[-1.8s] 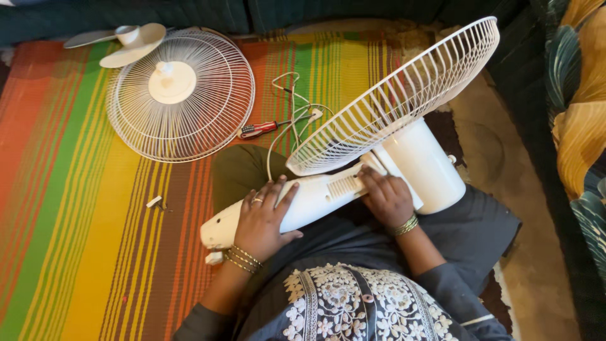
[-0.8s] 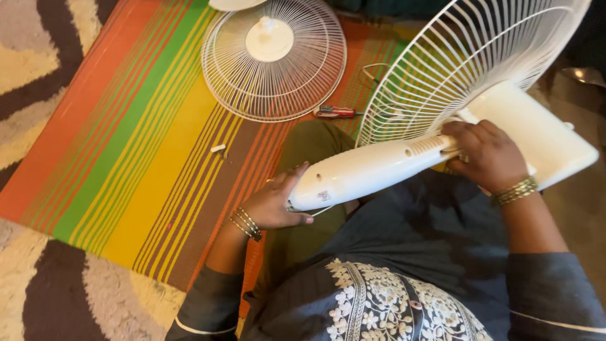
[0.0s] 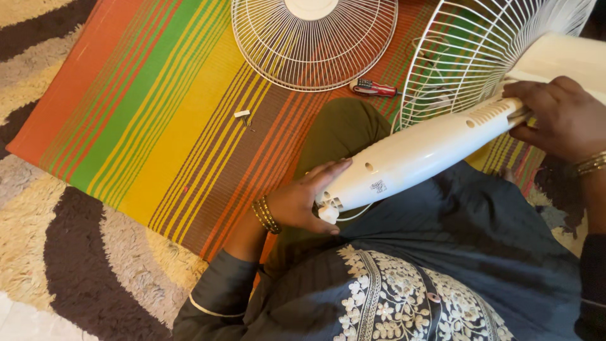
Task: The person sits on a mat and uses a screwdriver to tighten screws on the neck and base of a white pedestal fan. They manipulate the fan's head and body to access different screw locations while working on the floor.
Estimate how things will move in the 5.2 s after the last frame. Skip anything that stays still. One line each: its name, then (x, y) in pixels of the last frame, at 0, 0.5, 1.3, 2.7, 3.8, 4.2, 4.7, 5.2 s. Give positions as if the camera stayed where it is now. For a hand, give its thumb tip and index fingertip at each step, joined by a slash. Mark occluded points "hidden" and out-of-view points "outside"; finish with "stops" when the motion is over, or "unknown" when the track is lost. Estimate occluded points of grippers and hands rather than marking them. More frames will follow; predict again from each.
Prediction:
white fan with motor, neck and rear grille: (507, 108) (462, 98) (462, 95) (491, 106) (491, 106) (491, 106) (474, 109) (481, 109)
screwdriver with stars-and-stripes handle: (384, 91) (384, 91) (384, 91) (382, 95) (362, 83) (525, 157) (574, 188) (568, 178)
left hand: (334, 236)/(347, 158) (331, 235)/(344, 175) (350, 234)/(349, 187) (385, 102)/(386, 97) (352, 105)/(345, 80) (497, 168)/(494, 154) (462, 118)/(456, 112) (465, 119)/(458, 100)
right hand: (512, 124)/(509, 91) (481, 108)/(464, 82) (484, 108)/(463, 77) (485, 187)/(492, 169) (456, 191)/(459, 171) (485, 184)/(527, 164) (575, 223)/(592, 199) (565, 207)/(583, 185)

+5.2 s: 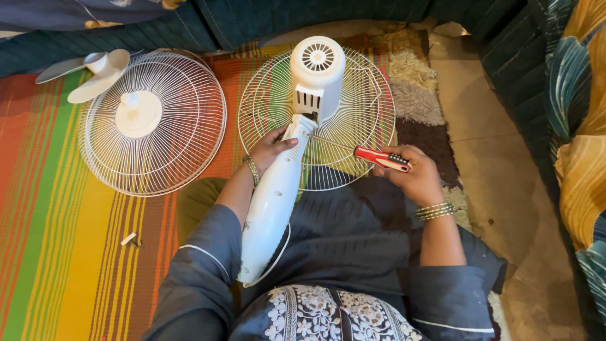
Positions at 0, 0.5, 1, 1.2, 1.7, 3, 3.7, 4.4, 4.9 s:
screwdriver with stars-and-stripes handle: (366, 154) (365, 153) (364, 153) (364, 152) (364, 147) (358, 146) (362, 147) (361, 145) (359, 140)
left hand: (296, 141)/(291, 126) (299, 141)/(294, 126) (299, 142)/(296, 126) (299, 142)/(298, 129) (300, 143)/(298, 134) (297, 144)/(294, 136) (299, 147)/(295, 140) (299, 148)/(289, 145) (301, 148)/(289, 142)
right hand: (386, 172)/(385, 150) (381, 173)/(383, 150) (381, 172)/(382, 151) (382, 172)/(381, 150) (385, 145)/(396, 141) (386, 162)/(399, 139) (381, 160)/(390, 134) (390, 152)/(397, 130) (393, 130)/(400, 144)

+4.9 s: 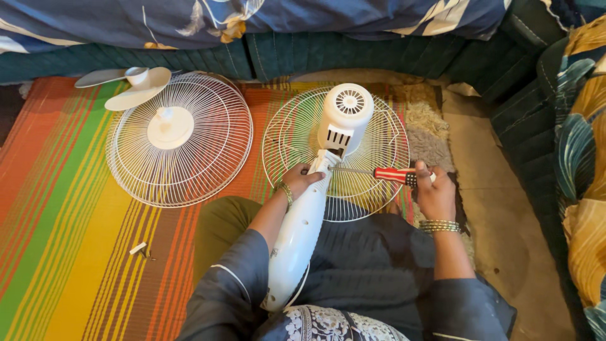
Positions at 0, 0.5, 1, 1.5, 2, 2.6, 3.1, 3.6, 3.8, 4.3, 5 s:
screwdriver with stars-and-stripes handle: (384, 173) (382, 181) (384, 182) (388, 178) (386, 183) (385, 180) (380, 181) (376, 180) (376, 187) (384, 177) (382, 173)
right hand: (416, 168)/(421, 181) (408, 183)/(416, 190) (406, 185)/(417, 186) (406, 189)/(418, 173) (414, 186)/(426, 174) (411, 177)/(421, 188) (397, 193)/(408, 178) (393, 200)/(401, 166) (392, 205)/(390, 189) (396, 165)/(404, 167) (392, 167)/(395, 168)

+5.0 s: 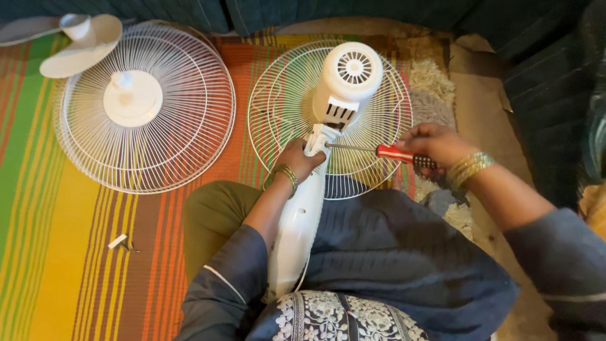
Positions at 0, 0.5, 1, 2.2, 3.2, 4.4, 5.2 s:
white fan with motor, neck and rear grille: (322, 137) (321, 140) (322, 138) (337, 134) (326, 138) (327, 134) (331, 115)
screwdriver with stars-and-stripes handle: (387, 152) (383, 161) (392, 155) (391, 155) (394, 156) (366, 195) (370, 224)
left hand: (322, 155)/(307, 148) (321, 159)/(305, 151) (324, 157)/(309, 149) (335, 147)/(326, 143) (313, 146)/(315, 147) (316, 162)/(318, 140) (315, 174)/(312, 159)
right hand: (399, 145)/(401, 146) (410, 175)/(396, 163) (404, 163)/(416, 147) (406, 173)/(413, 160) (400, 165)/(402, 167) (370, 193)/(361, 206) (360, 234)/(361, 222)

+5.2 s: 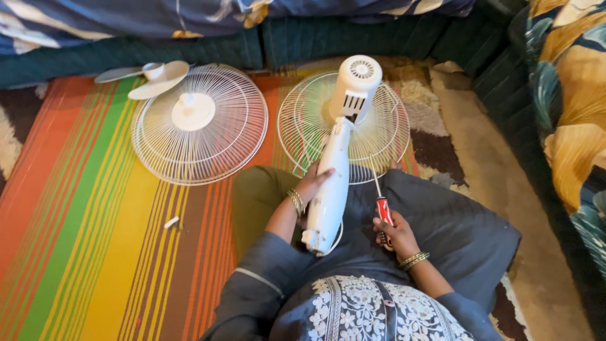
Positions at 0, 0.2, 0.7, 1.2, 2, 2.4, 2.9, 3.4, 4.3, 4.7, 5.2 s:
white fan with motor, neck and rear grille: (343, 128) (348, 124) (341, 118) (355, 126) (358, 131) (358, 131) (359, 132) (361, 132) (356, 124) (362, 136) (368, 138)
screwdriver with stars-and-stripes handle: (383, 206) (381, 207) (398, 211) (424, 151) (409, 174) (411, 187) (381, 179) stops
left hand: (332, 171)/(328, 162) (330, 220)/(317, 190) (333, 226)/(310, 184) (386, 257)/(388, 221) (347, 250)/(342, 246) (304, 231)/(301, 231) (351, 184)/(358, 187) (356, 182)/(348, 177) (342, 187)/(331, 182) (342, 208)/(334, 192) (357, 208)/(348, 191)
right hand: (376, 220)/(376, 213) (371, 227)/(377, 213) (384, 221)/(386, 211) (418, 172)/(411, 158) (399, 192)/(416, 178) (405, 198)/(415, 189) (373, 194)/(382, 182) (366, 196)/(363, 183) (352, 207)/(345, 191) (361, 232)/(347, 226) (363, 215)/(349, 205)

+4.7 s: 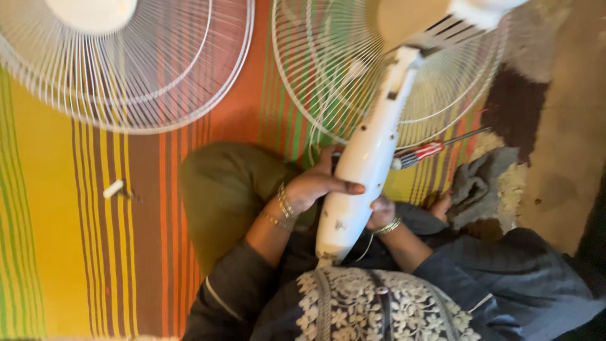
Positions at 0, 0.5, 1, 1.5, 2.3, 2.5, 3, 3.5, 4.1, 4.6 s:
white fan with motor, neck and rear grille: (400, 74) (409, 80) (405, 77) (388, 80) (368, 62) (368, 58) (352, 64) (363, 57) (419, 74) (490, 105)
left hand: (360, 192)/(346, 151) (379, 188)/(363, 146) (385, 181)/(368, 146) (338, 163)/(332, 139) (148, 189)/(143, 186) (145, 187)/(143, 188) (148, 185)/(143, 178) (150, 181)/(144, 174) (151, 173)/(146, 169) (147, 176)/(143, 172)
right hand: (375, 205)/(357, 190) (382, 186)/(362, 164) (383, 180)/(364, 149) (378, 190)/(353, 152) (365, 167)/(342, 150) (363, 160)/(348, 146) (398, 44)/outside outside (509, 28)/outside (559, 93)/(568, 73)

